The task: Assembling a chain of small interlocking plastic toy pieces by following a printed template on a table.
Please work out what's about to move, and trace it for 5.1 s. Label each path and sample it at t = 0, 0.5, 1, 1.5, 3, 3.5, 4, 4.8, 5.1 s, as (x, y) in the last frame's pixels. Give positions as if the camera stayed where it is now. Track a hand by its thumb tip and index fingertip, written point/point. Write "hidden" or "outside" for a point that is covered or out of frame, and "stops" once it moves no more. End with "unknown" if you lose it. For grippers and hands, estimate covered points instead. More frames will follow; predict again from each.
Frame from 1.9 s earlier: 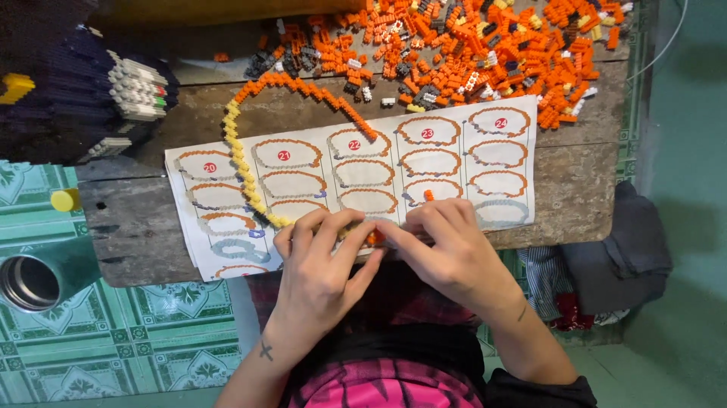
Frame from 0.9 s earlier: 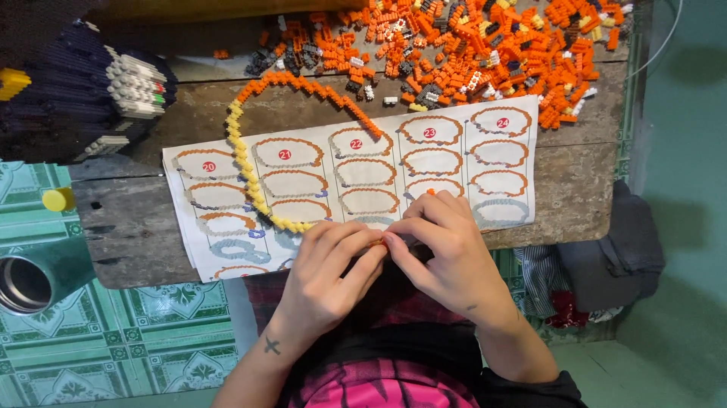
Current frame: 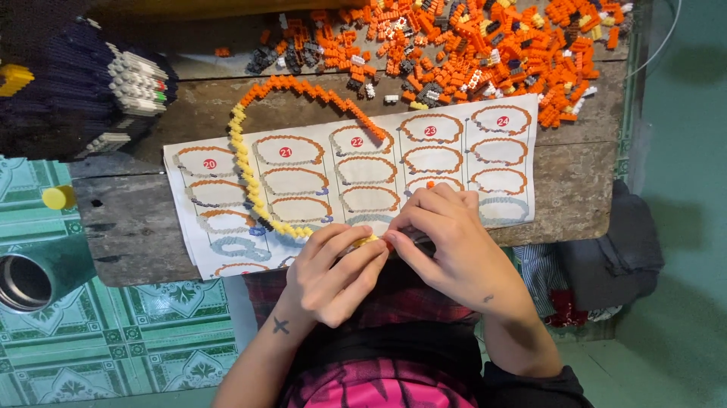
small orange brick: (431, 185) (431, 185) (431, 185) (431, 185) (431, 185) (433, 191) (435, 197) (373, 235) (363, 236)
left hand: (384, 245)/(384, 253) (384, 250)/(386, 249) (393, 256)/(390, 255) (383, 281)/(375, 262) (387, 269)/(366, 252) (384, 270)/(363, 240) (338, 258)/(330, 274) (366, 250)/(359, 248) (366, 249)/(359, 248)
right hand: (388, 236)/(396, 241) (391, 234)/(399, 237) (391, 239)/(398, 239) (401, 246)/(404, 249) (485, 125)/(499, 105) (434, 206)/(435, 199) (440, 211)/(442, 203) (390, 246)/(390, 239) (373, 238)/(375, 241)

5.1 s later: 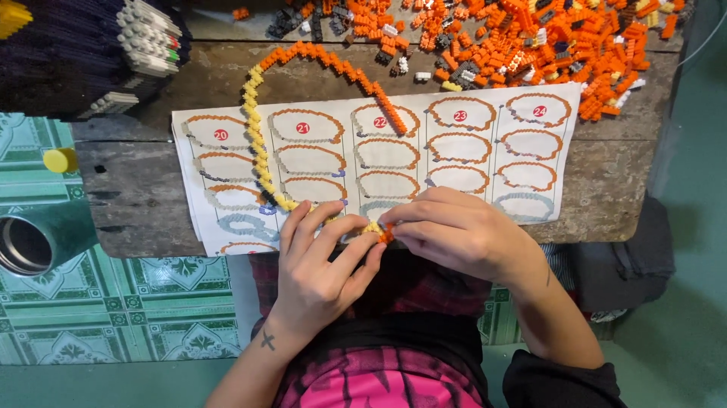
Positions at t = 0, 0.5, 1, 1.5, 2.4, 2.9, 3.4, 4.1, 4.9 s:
left hand: (381, 239)/(374, 237) (382, 238)/(375, 236) (373, 235)/(370, 235) (381, 239)/(368, 236) (380, 238)/(375, 231) (382, 238)/(375, 231) (380, 237)/(381, 224) stops
right hand: (391, 228)/(393, 232) (390, 229)/(397, 234) (402, 244)/(407, 243) (405, 242)/(409, 234) (403, 236)/(398, 229) (405, 237)/(398, 229) (475, 176)/(474, 166) (452, 65)/(451, 49) (427, 232)/(429, 223)

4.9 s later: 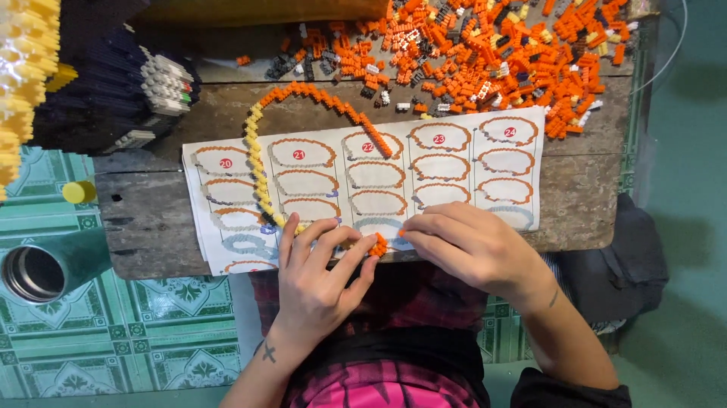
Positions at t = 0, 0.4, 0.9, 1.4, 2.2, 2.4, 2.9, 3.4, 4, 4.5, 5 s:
small orange brick: (401, 233) (380, 234) (379, 234) hidden hidden hidden hidden hidden hidden hidden hidden
small orange brick: hidden hidden hidden hidden hidden hidden (432, 181) (417, 208) (383, 225) stops
right hand: (411, 243)/(413, 235) (390, 242)/(392, 234) (390, 239)/(386, 230) (382, 235)/(394, 233) (447, 37)/(446, 27) (451, 35)/(450, 33) (438, 191)/(441, 180) (423, 216)/(426, 207) (393, 228)/(391, 218) (388, 217)/(388, 222) (387, 219)/(391, 225)

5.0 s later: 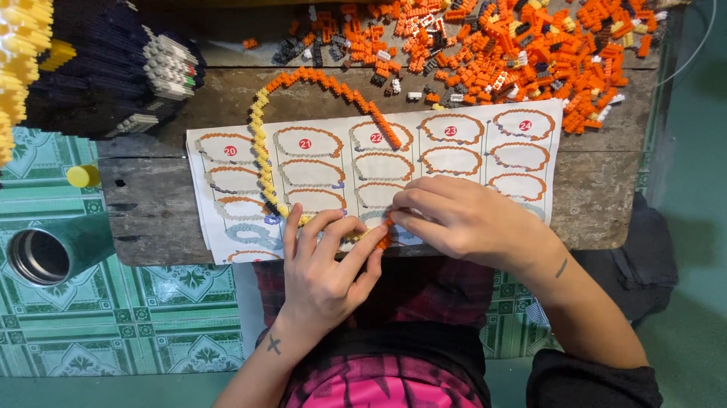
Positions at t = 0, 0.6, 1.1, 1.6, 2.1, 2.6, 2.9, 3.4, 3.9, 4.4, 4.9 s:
small orange brick: hidden hidden hidden hidden hidden (440, 188) (438, 194) (402, 207) (402, 207) (401, 207) hidden
left hand: (380, 245)/(384, 227) (374, 244)/(392, 215) stops
right hand: (397, 211)/(400, 218) (459, 219)/(455, 216) (463, 184)/(464, 173) (436, 91)/(457, 98) (445, 86)/(465, 103) (441, 191)/(450, 181) (451, 201)/(444, 188) (415, 215)/(409, 204) stops

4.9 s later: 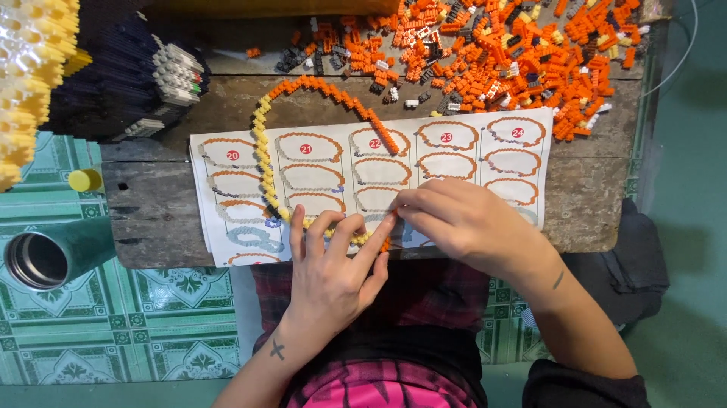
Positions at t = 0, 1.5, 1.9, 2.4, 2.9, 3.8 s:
small orange brick: hidden (486, 166) (484, 196) (460, 196) (451, 195) (394, 206)
right hand: (406, 218)/(405, 213) (496, 177)/(488, 172) (484, 205)/(484, 192) (463, 209)/(464, 203) (461, 207)/(457, 203) (404, 212)/(403, 205)

